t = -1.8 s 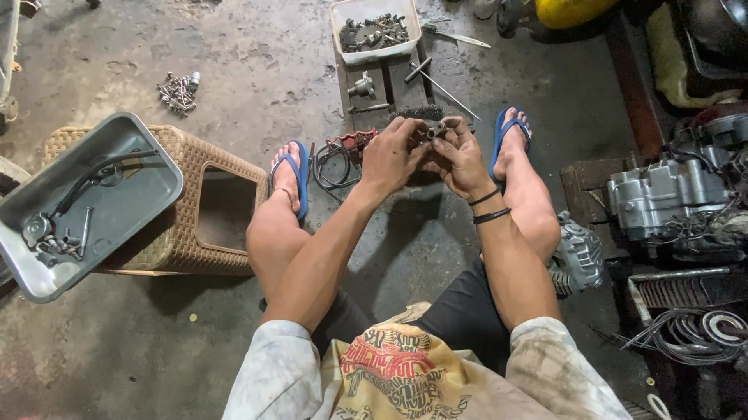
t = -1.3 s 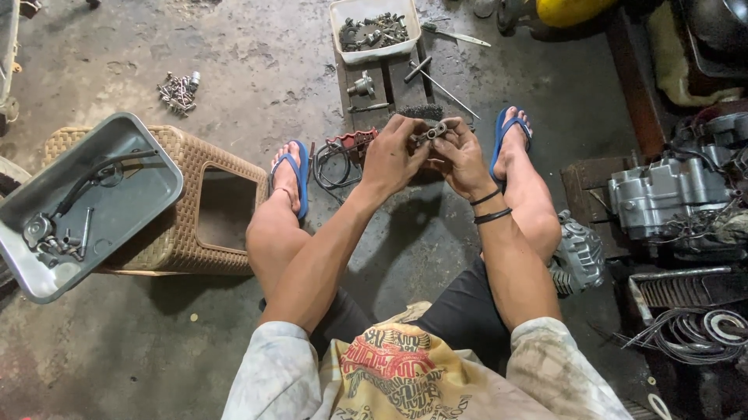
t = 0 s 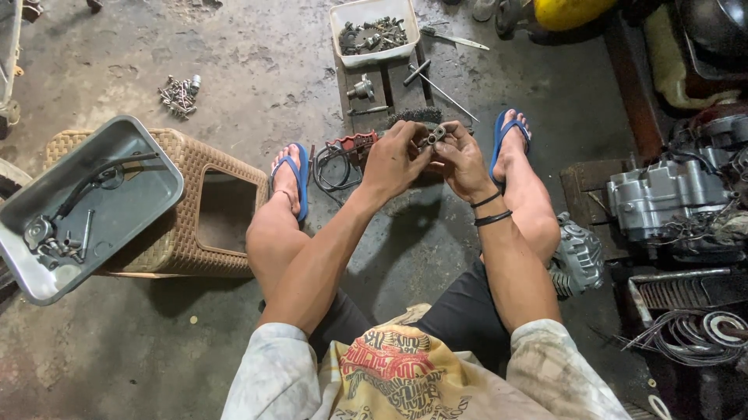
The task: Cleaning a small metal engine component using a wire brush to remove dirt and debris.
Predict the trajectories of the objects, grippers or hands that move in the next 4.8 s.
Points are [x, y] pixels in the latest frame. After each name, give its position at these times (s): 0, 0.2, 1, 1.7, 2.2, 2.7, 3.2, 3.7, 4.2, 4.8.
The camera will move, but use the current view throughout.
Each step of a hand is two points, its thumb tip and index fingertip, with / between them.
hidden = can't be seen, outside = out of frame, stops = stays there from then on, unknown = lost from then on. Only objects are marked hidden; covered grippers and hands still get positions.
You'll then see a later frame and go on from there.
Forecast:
small metal rocker arm: [434, 136] [434, 135] [432, 136] [447, 133] [447, 132] [445, 126] [427, 125] [427, 127] [459, 117] [438, 122]
red-handled wire brush: [403, 117] [403, 117] [403, 117] [403, 117] [404, 125] [410, 131] stops
left hand: [429, 152]/[425, 135] [428, 152]/[428, 132] [426, 147]/[418, 134] [381, 138]/[364, 115] [369, 141]/[370, 136] [381, 147]/[380, 141] [384, 149]/[384, 143] stops
right hand: [437, 143]/[441, 129] [436, 142]/[441, 132] [444, 136]/[445, 126] [459, 131]/[451, 119] [462, 128]/[456, 118] [449, 130]/[450, 116] [427, 132]/[429, 114] [426, 136]/[429, 123] [454, 122]/[458, 111] [439, 128]/[443, 125]

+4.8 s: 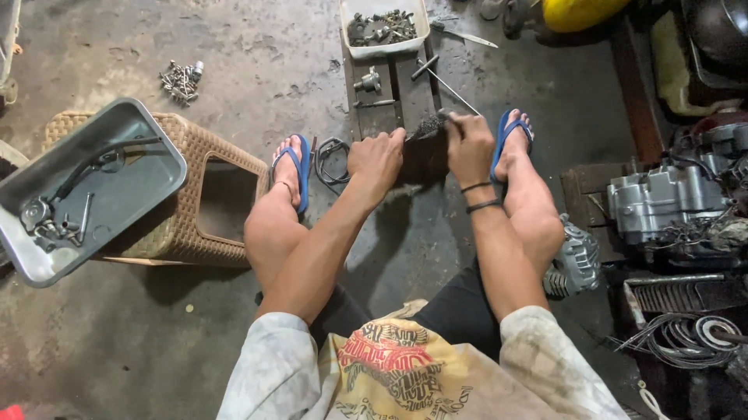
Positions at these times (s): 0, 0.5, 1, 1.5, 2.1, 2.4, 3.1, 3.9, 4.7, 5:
small metal rocker arm: [445, 118] [463, 112] [428, 127] [464, 111] [444, 114] [432, 118] [449, 113] [464, 113] [451, 131] [447, 133]
right hand: [446, 125]/[450, 122] [457, 117]/[463, 117] [429, 132]/[432, 133] [460, 117]/[465, 116] [445, 118]/[447, 120] [435, 126]/[437, 125] [448, 121]/[451, 118] [455, 114]/[459, 114] [462, 125]/[460, 126] [457, 127]/[455, 130]

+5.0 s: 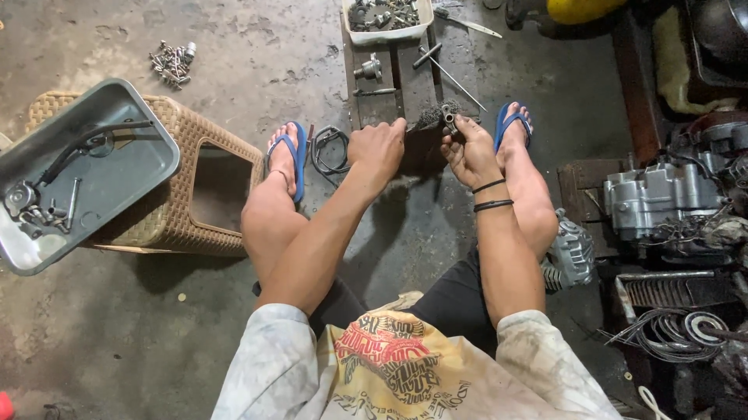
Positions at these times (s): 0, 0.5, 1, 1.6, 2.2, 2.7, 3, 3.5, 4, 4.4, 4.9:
small metal rocker arm: [450, 124] [449, 128] [446, 116] [463, 109] [446, 111] [472, 105] [467, 104] [446, 111] [459, 111] [470, 103] [437, 116]
right hand: [460, 117]/[458, 120] [453, 117]/[454, 120] [440, 120]/[449, 112] [457, 108]/[465, 108] [438, 116]/[448, 113] [467, 112]/[475, 107] [460, 109]/[468, 108] [442, 115]/[451, 113] [453, 115]/[460, 112] [463, 108]/[473, 105] [433, 123]/[440, 117]

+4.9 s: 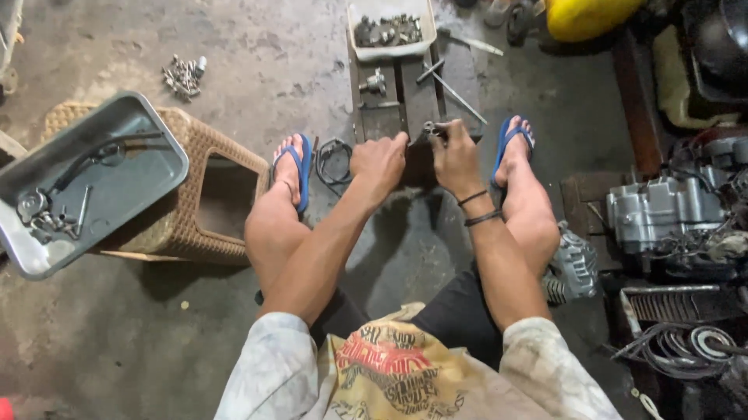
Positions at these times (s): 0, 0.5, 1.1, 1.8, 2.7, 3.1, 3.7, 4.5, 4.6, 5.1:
small metal rocker arm: [435, 129] [470, 119] [460, 126] [468, 126] [467, 137] [463, 138] [457, 141] [450, 141] stops
right hand: [431, 137]/[438, 131] [463, 124]/[472, 120] [453, 128]/[462, 125] [459, 129]/[472, 123] [479, 127]/[470, 134] [476, 129]/[468, 138] [473, 132]/[463, 137] [465, 135]/[462, 141] stops

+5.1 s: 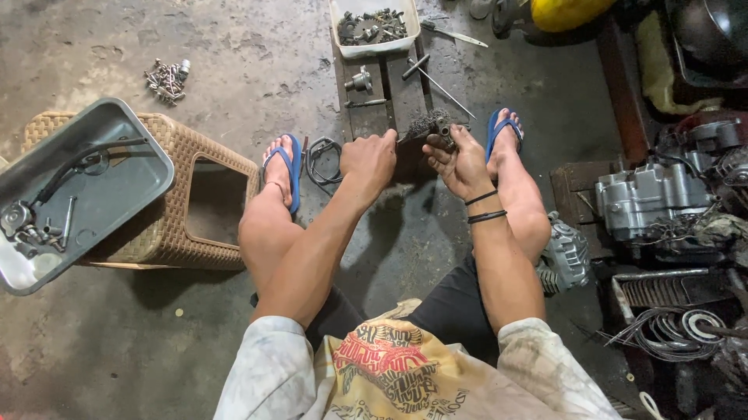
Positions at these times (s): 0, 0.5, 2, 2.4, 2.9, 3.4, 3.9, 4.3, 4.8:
small metal rocker arm: [442, 138] [436, 137] [445, 122] [442, 126] [448, 130] [442, 126] [440, 128] [436, 128] [448, 114]
right hand: [456, 127]/[454, 133] [450, 129]/[447, 133] [454, 127]/[453, 123] [455, 128]/[451, 131] [450, 132]/[453, 127] [443, 130]/[446, 125] [434, 132]/[439, 130] [432, 131]/[435, 123] [445, 121]/[450, 113]

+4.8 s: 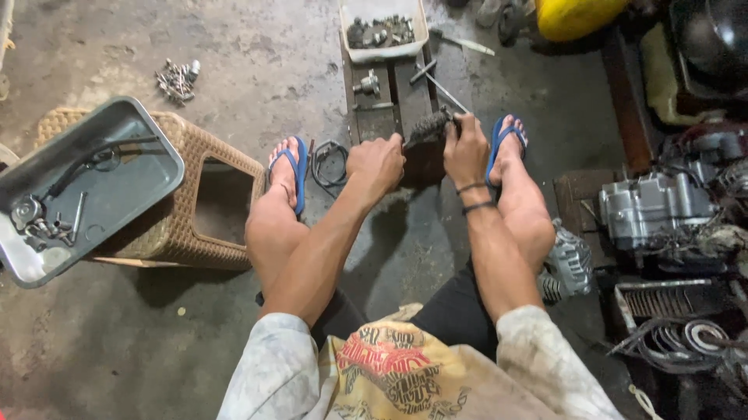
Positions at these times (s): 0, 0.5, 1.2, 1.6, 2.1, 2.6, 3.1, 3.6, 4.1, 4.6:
small metal rocker arm: [452, 120] [434, 126] [438, 116] [438, 128] [453, 121] [441, 125] [435, 129] [446, 123] [445, 122] [435, 128]
right hand: [449, 126]/[454, 119] [434, 133]/[437, 127] [436, 128]/[439, 123] [434, 131]/[437, 126] [451, 126]/[456, 123] [437, 132]/[440, 124] [433, 132]/[437, 128] [444, 128]/[449, 123] [443, 130]/[448, 124] [433, 135]/[435, 127]

